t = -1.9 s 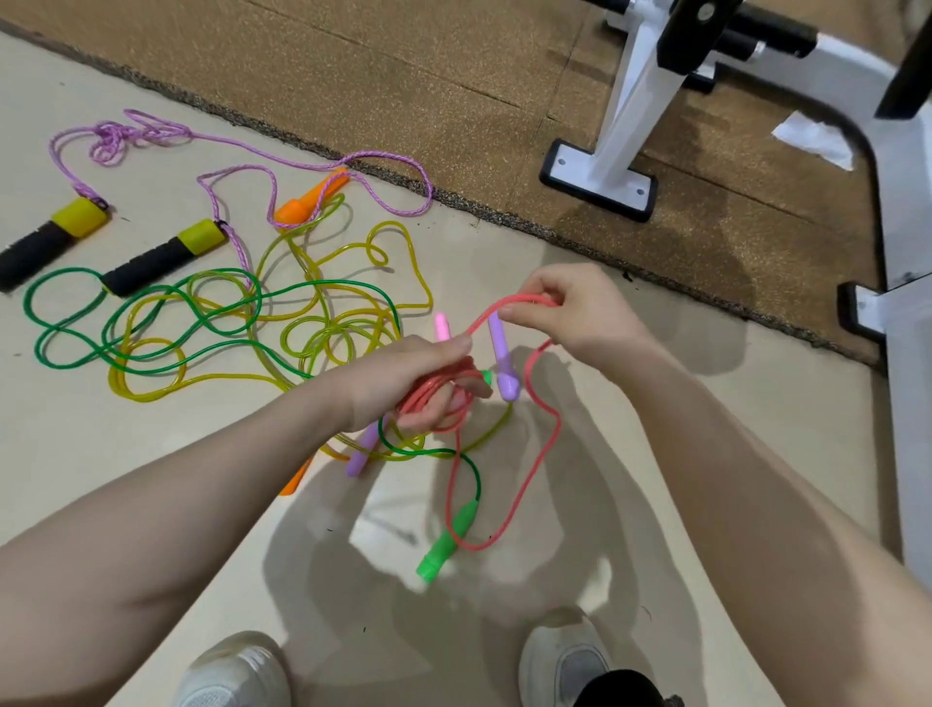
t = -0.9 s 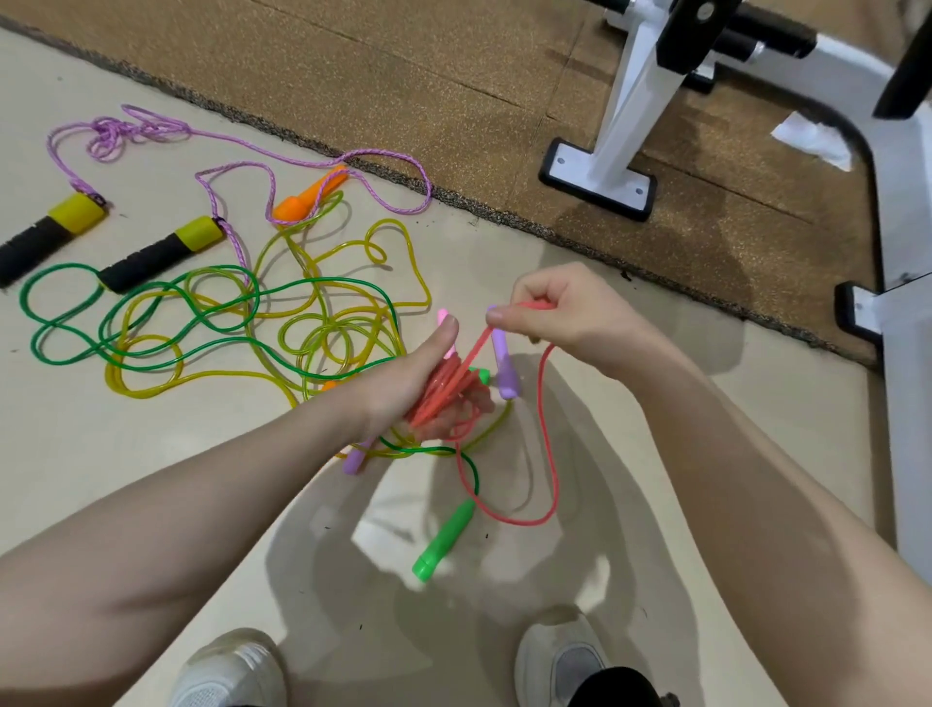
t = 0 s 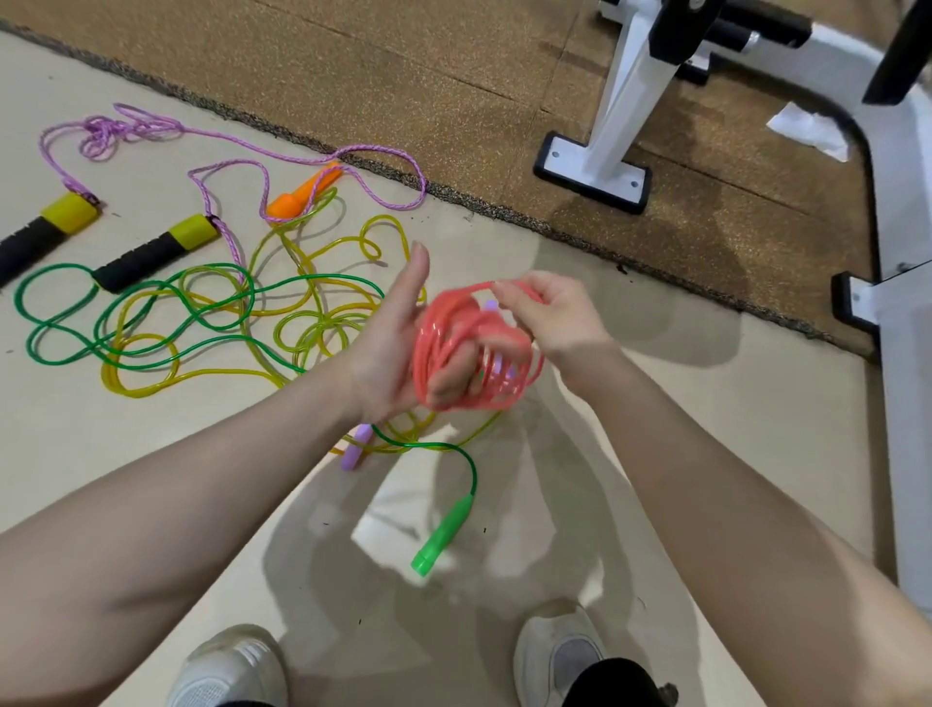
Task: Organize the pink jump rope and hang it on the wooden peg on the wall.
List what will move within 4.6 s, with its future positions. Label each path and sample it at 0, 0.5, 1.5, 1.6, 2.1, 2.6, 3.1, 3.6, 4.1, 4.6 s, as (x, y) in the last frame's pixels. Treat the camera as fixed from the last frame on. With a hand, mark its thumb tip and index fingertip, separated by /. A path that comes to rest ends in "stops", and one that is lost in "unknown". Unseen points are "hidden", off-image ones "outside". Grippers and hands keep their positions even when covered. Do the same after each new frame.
pink jump rope with pink handles: (459, 335) (425, 336) (435, 322) (452, 324) (495, 280) (473, 327) (447, 329) (432, 349) (430, 321) (463, 312)
left hand: (444, 242)/(499, 389) (460, 306)/(449, 359) (416, 216)/(443, 336) (434, 214)/(450, 317) (457, 319)/(448, 340) (454, 261)/(460, 299) (446, 296)/(448, 283) (443, 328)/(440, 311) (434, 287)/(440, 279) (468, 273)/(472, 262)
right hand: (489, 296)/(495, 299) (450, 456)/(436, 432) (435, 307)/(427, 333) (437, 326)/(441, 321) (508, 299)/(524, 289) (484, 327)/(492, 323) (483, 379)/(464, 380) (534, 258)/(522, 263) (454, 298)/(475, 269) (478, 312)/(496, 237)

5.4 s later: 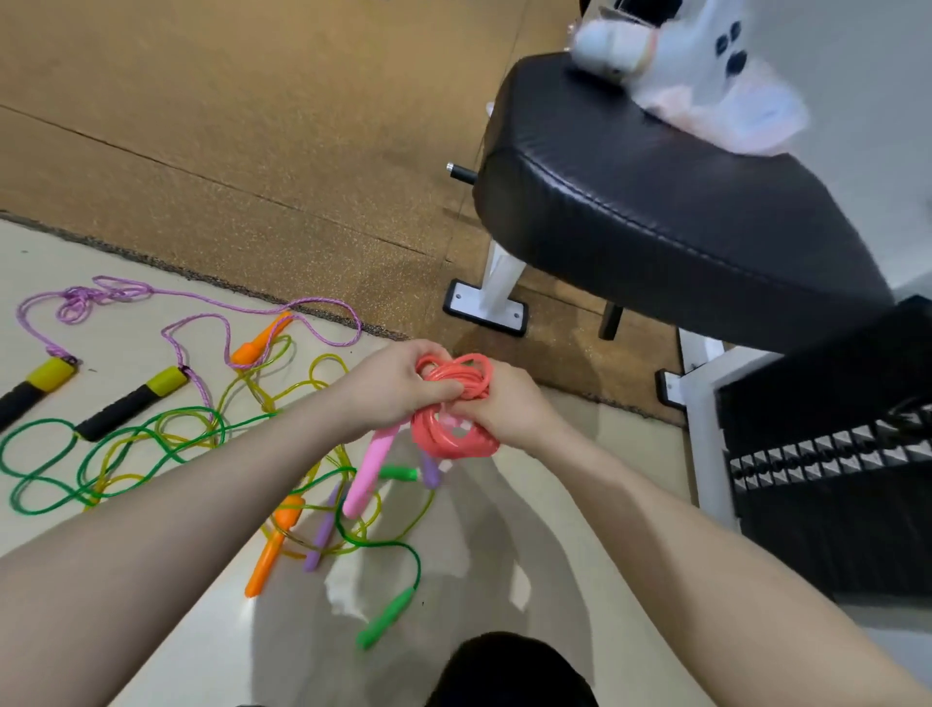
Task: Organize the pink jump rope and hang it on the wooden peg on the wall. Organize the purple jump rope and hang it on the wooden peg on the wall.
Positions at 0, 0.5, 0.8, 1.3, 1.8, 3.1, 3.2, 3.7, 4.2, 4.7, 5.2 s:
left hand: (463, 386)/(457, 372) (885, 300)/(867, 288) unknown
right hand: (444, 402)/(441, 382) outside/(794, 289) unknown

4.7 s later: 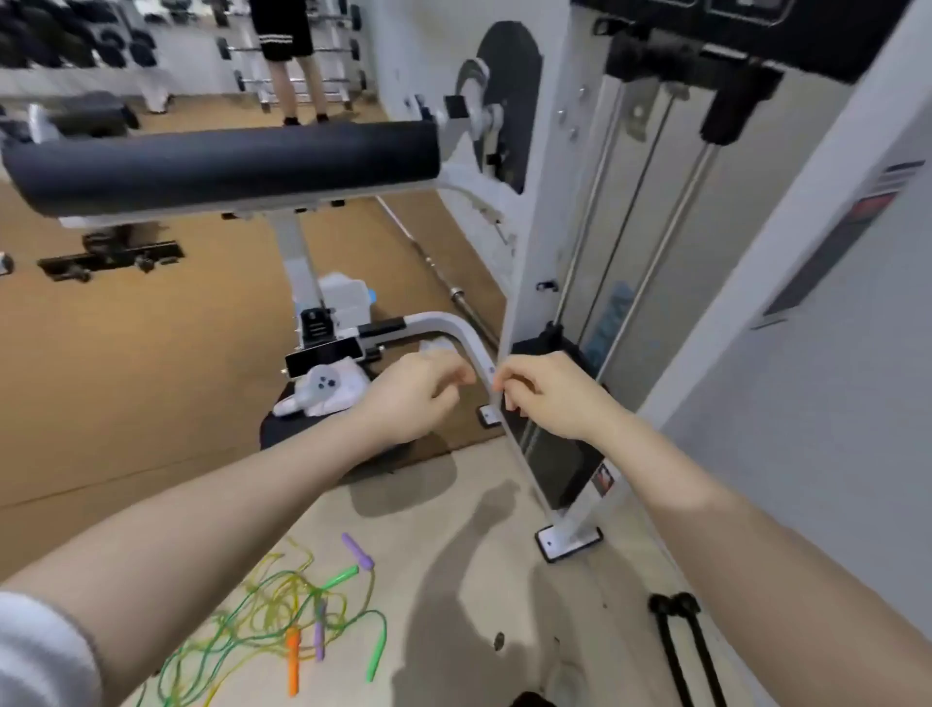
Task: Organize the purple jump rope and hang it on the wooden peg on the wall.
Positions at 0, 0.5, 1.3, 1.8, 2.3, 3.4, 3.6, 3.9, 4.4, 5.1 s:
purple jump rope with black and yellow handles: hidden (111, 581) (111, 581) (111, 581) (111, 581) (110, 579) (103, 577) (94, 570) (91, 562) (104, 566)
left hand: (452, 382)/(470, 376) (101, 555)/(120, 543) outside unknown
right hand: (509, 377)/(491, 388) (231, 486)/(240, 498) (14, 480)/(10, 496) (61, 497)/(78, 499) (66, 610)/(75, 613) (99, 594)/(103, 590) (91, 600)/(78, 598) (74, 618)/(69, 614) (153, 549)/(132, 544) (136, 555)/(124, 541)

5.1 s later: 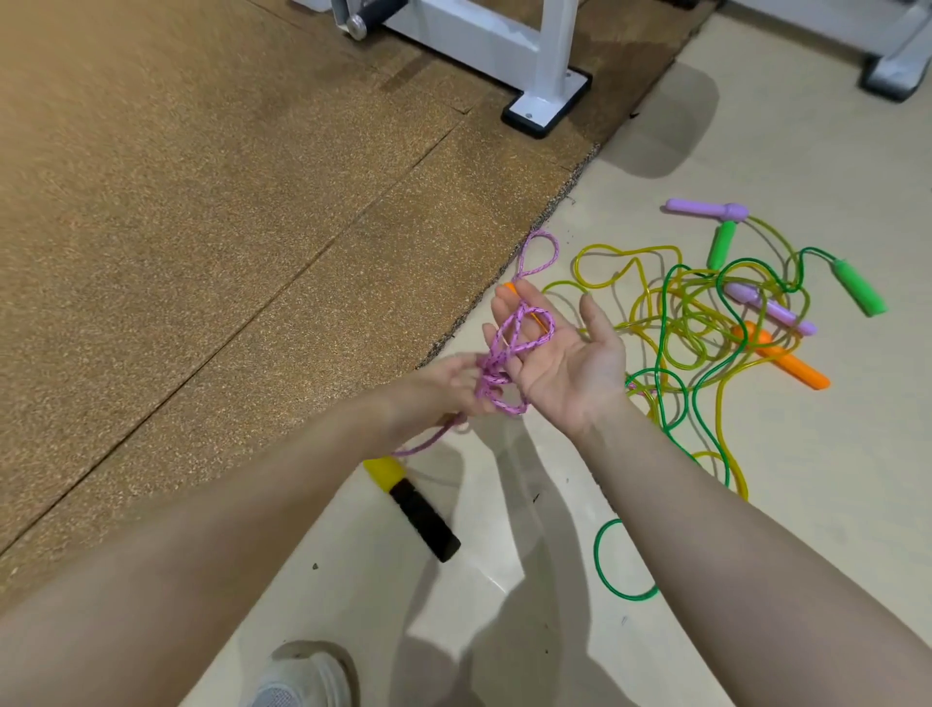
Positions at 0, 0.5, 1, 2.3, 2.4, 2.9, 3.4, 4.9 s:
purple jump rope with black and yellow handles: (505, 361) (460, 345) (414, 408) (480, 384) (470, 386) (441, 387) (440, 392) (475, 427)
left hand: (492, 424)/(509, 379) (430, 367)/(409, 374) (253, 309)/(264, 328) (417, 473)/(408, 481) (398, 486)/(386, 491) (287, 460)/(268, 460) (429, 399)/(419, 409) (545, 380)/(584, 410)
right hand: (561, 294)/(509, 285) (560, 306)/(564, 286) (545, 399)/(582, 411) (495, 432)/(491, 440) (488, 435)/(486, 442) (414, 428)/(412, 437) (432, 392)/(430, 402) (533, 403)/(529, 421)

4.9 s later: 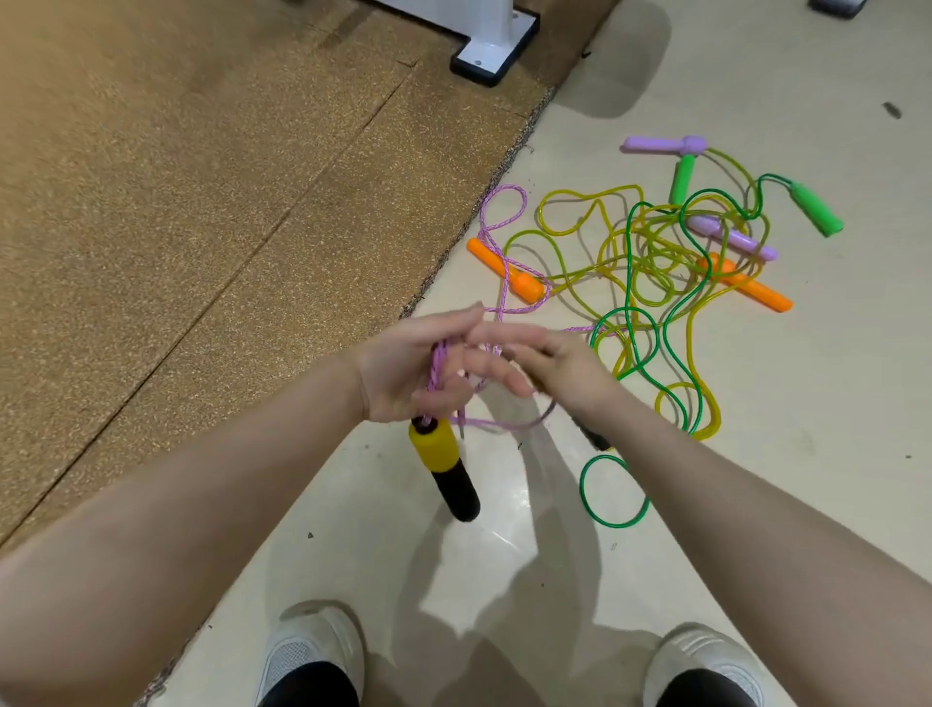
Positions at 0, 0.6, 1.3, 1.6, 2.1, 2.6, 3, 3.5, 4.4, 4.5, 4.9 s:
purple jump rope with black and yellow handles: (449, 376) (432, 376) (398, 390) (434, 326) (422, 377) (388, 340) (440, 336) (420, 362) (439, 349) (442, 328) (397, 338)
left hand: (504, 311)/(548, 340) (452, 302)/(495, 421) (466, 367)/(453, 380) (442, 222)/(537, 293) (453, 290)/(490, 411) (385, 261)/(430, 299) (458, 248)/(517, 355) (478, 296)/(491, 367) (469, 270)/(501, 413) (475, 264)/(540, 356) (440, 286)/(455, 319)
right hand: (504, 347)/(502, 366) (460, 271)/(466, 290) (403, 363)/(411, 377) (472, 324)/(472, 346) (437, 303)/(457, 325) (413, 475)/(402, 478) (468, 323)/(481, 353) (413, 312)/(438, 339) (503, 259)/(518, 283) (494, 310)/(499, 342) (406, 447)/(387, 474)

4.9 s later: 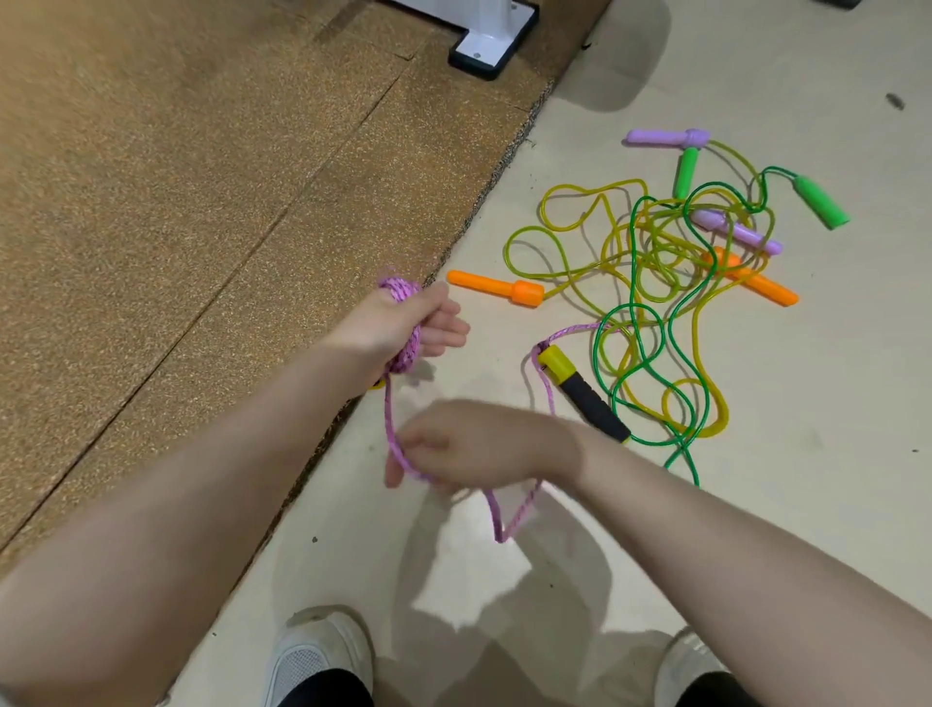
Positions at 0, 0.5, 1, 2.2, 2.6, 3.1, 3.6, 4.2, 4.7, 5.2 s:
purple jump rope with black and yellow handles: (403, 338) (462, 343) (437, 362) (464, 354) (471, 358) (601, 231) outside hidden hidden hidden
left hand: (447, 284)/(463, 319) (487, 269)/(546, 375) (453, 280)/(511, 330) (491, 262)/(517, 377) (497, 227)/(498, 371) (612, 97)/(624, 202) unknown
right hand: (415, 452)/(396, 479) (504, 311)/(501, 325) (466, 398)/(478, 407) (485, 336)/(490, 327) (481, 346)/(454, 288) (602, 201)/(611, 196) outside unknown

